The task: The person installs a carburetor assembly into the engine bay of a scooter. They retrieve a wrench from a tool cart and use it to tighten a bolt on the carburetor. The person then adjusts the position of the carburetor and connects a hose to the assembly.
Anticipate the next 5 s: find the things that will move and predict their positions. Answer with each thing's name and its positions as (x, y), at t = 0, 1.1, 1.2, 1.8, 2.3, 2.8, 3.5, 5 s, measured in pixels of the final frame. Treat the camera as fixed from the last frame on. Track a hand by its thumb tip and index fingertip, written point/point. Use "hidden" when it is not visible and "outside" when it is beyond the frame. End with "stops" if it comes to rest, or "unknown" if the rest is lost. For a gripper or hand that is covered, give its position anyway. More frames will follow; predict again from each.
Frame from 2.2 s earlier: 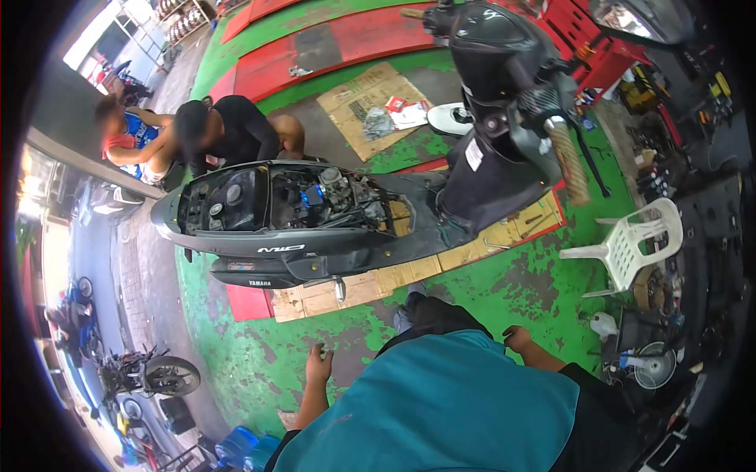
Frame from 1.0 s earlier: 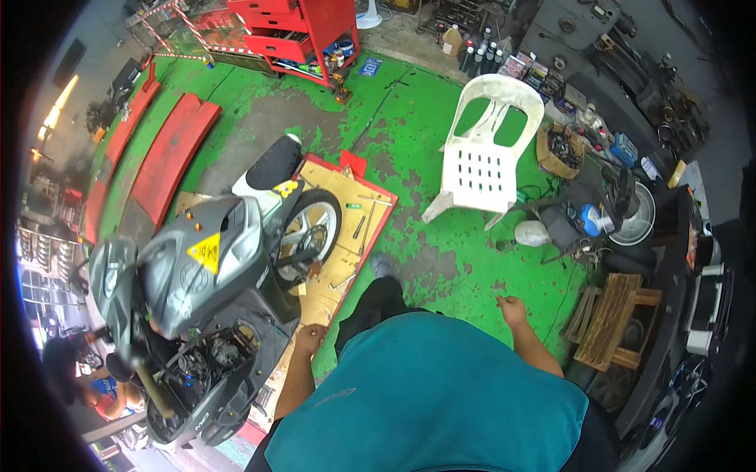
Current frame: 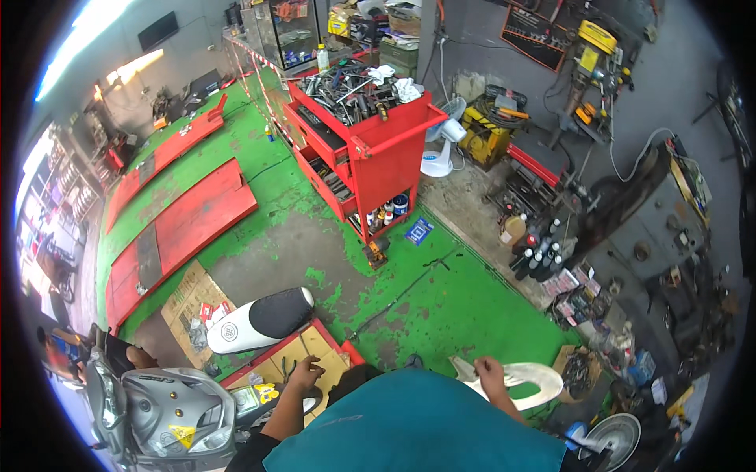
left hand: (324, 370)/(319, 361) (302, 140)/(300, 137) (304, 127)/(303, 124) (310, 90)/(313, 89) (317, 85)/(320, 84) (296, 103)/(296, 102) (306, 148)/(318, 154) (312, 153)/(311, 162)
right hand: (475, 362)/(474, 365) (375, 157)/(378, 154) (373, 160)/(377, 157) (374, 157)/(377, 158) (373, 157)/(375, 157) (374, 157)/(377, 157) (376, 158)/(378, 160) (373, 164)/(377, 165)

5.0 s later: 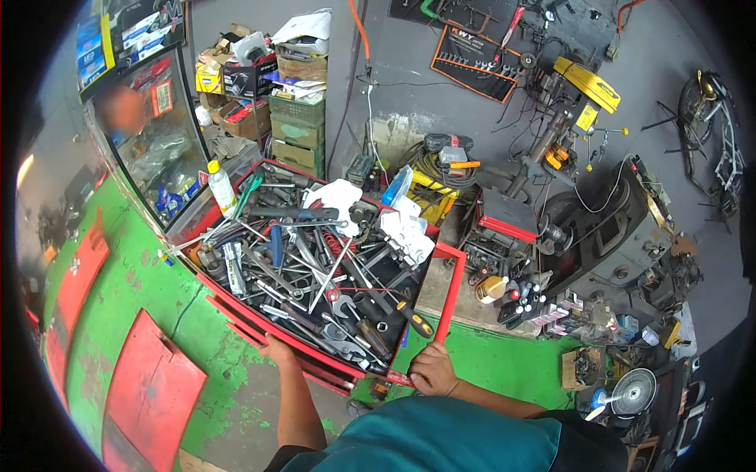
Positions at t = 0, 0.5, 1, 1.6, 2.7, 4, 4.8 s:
silver combination wrench: hidden hidden (325, 373) hidden (309, 415) outside outside
left hand: (263, 334)/(265, 341) (244, 360)/(237, 370) (284, 408)/(269, 410) (317, 377)/(314, 373) (324, 427)/(315, 423) outside outside
right hand: (411, 377)/(415, 373) (443, 358)/(434, 355) (517, 337)/(513, 343) (476, 390)/(475, 395) (431, 381)/(432, 382) outside outside

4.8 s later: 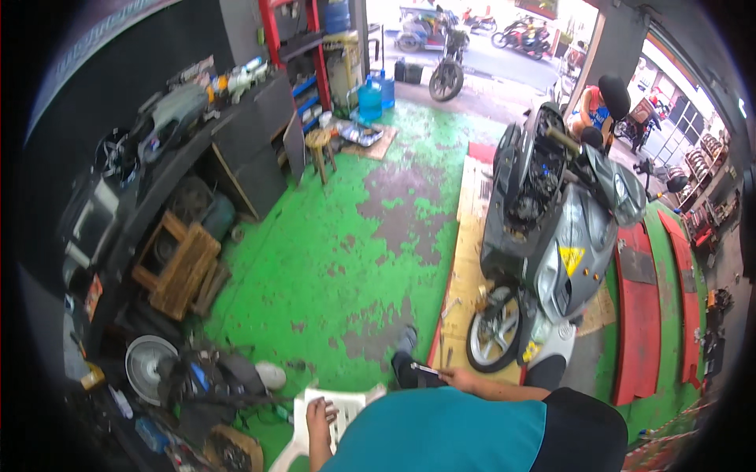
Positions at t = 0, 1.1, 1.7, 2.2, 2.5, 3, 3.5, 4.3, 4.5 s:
silver combination wrench: (429, 371) (468, 231) (497, 222) (538, 177) (538, 176) (539, 175) (541, 175) (534, 177) (510, 200)
carburetor with blue air filter: hidden (541, 183) (541, 183) (547, 188) (543, 199) stops
left hand: (320, 401)/(322, 398) (343, 149)/(342, 151) (472, 126)/(474, 129) (546, 170)/(551, 172) (546, 191)/(552, 193) (547, 189)/(552, 192) (545, 189)/(552, 192) (545, 189)/(552, 192) (550, 184)/(554, 188)
right hand: (438, 378)/(437, 372) (467, 240)/(469, 247) (489, 230)/(488, 235) (529, 181)/(526, 184) (529, 177)/(527, 180) (529, 173)/(527, 176) (532, 175)/(528, 177) (526, 177)/(523, 180) (499, 196)/(497, 199)

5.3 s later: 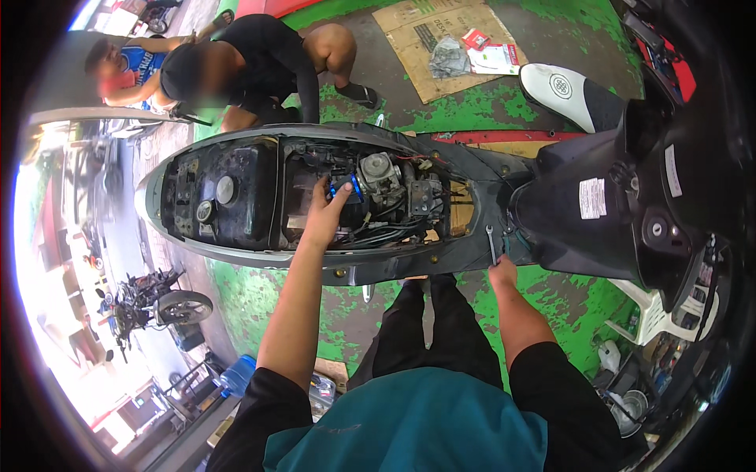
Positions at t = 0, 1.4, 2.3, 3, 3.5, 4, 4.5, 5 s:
carburetor with blue air filter: (370, 176) (351, 184) (353, 194) stops
left hand: (348, 185)/(325, 176) (348, 198)/(326, 177) (364, 215)/(337, 185) (358, 222)/(341, 185) (329, 168)/(332, 174) (345, 206)/(348, 216) (374, 220)/(367, 220) (370, 221)/(364, 219)
right hand: (492, 266)/(498, 261) (488, 214)/(494, 216) (377, 218)/(376, 177) (375, 221)/(377, 180) (375, 220)/(378, 183) (374, 212)/(381, 182) (374, 215)/(380, 182) (373, 214)/(369, 177)

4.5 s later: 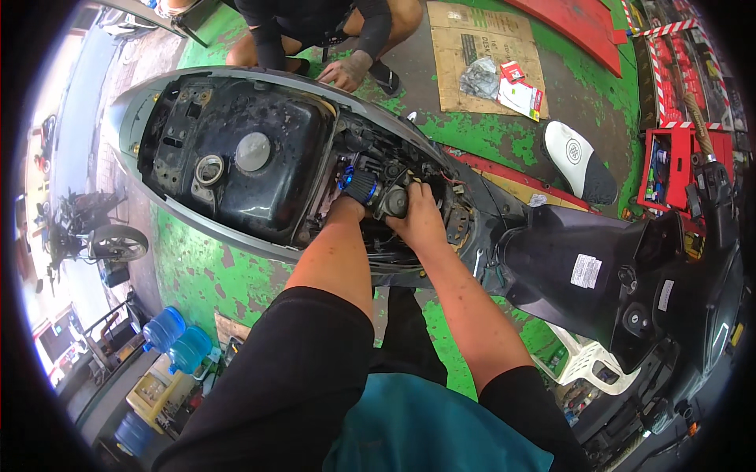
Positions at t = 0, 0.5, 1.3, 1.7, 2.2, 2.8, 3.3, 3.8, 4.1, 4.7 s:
left hand: (365, 214)/(355, 210) (357, 211)/(350, 206) (332, 162)/(316, 168) (366, 170)/(356, 167) (359, 171)/(344, 165) (358, 171)/(332, 167) (393, 210)/(353, 176) (394, 210)/(367, 181) (391, 208)/(364, 182) (395, 212)/(363, 190)
right hand: (392, 221)/(410, 190) (392, 221)/(401, 182) (394, 219)/(398, 177) (389, 220)/(398, 184) (385, 217)/(398, 182) (426, 203)/(439, 182) (431, 210)/(431, 190) (436, 201)/(449, 184) stops

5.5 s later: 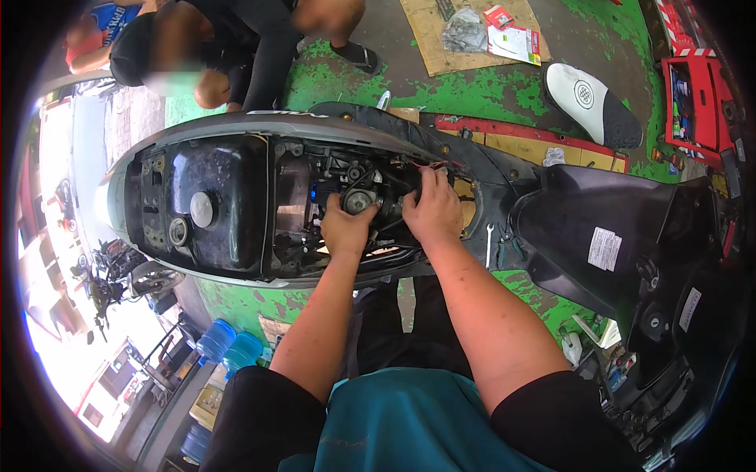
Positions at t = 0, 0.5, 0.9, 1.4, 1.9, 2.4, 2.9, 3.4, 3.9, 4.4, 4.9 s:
left hand: (378, 206)/(341, 197) (379, 206)/(343, 191) (377, 212)/(347, 187) (378, 212)/(349, 190) (344, 198)/(314, 183) (350, 185)/(323, 178) (354, 199)/(326, 174) (363, 190)/(347, 171) (363, 196)/(343, 175) (367, 192)/(342, 177) (366, 183)/(349, 177)
right hand: (416, 194)/(427, 168) (417, 194)/(428, 169) (417, 194)/(429, 168) (414, 192)/(429, 165) (414, 193)/(427, 168) (414, 195)/(427, 167) (413, 196)/(427, 168) (411, 198)/(428, 166) (408, 198)/(426, 166) (407, 198)/(424, 165) (385, 226)/(381, 188)

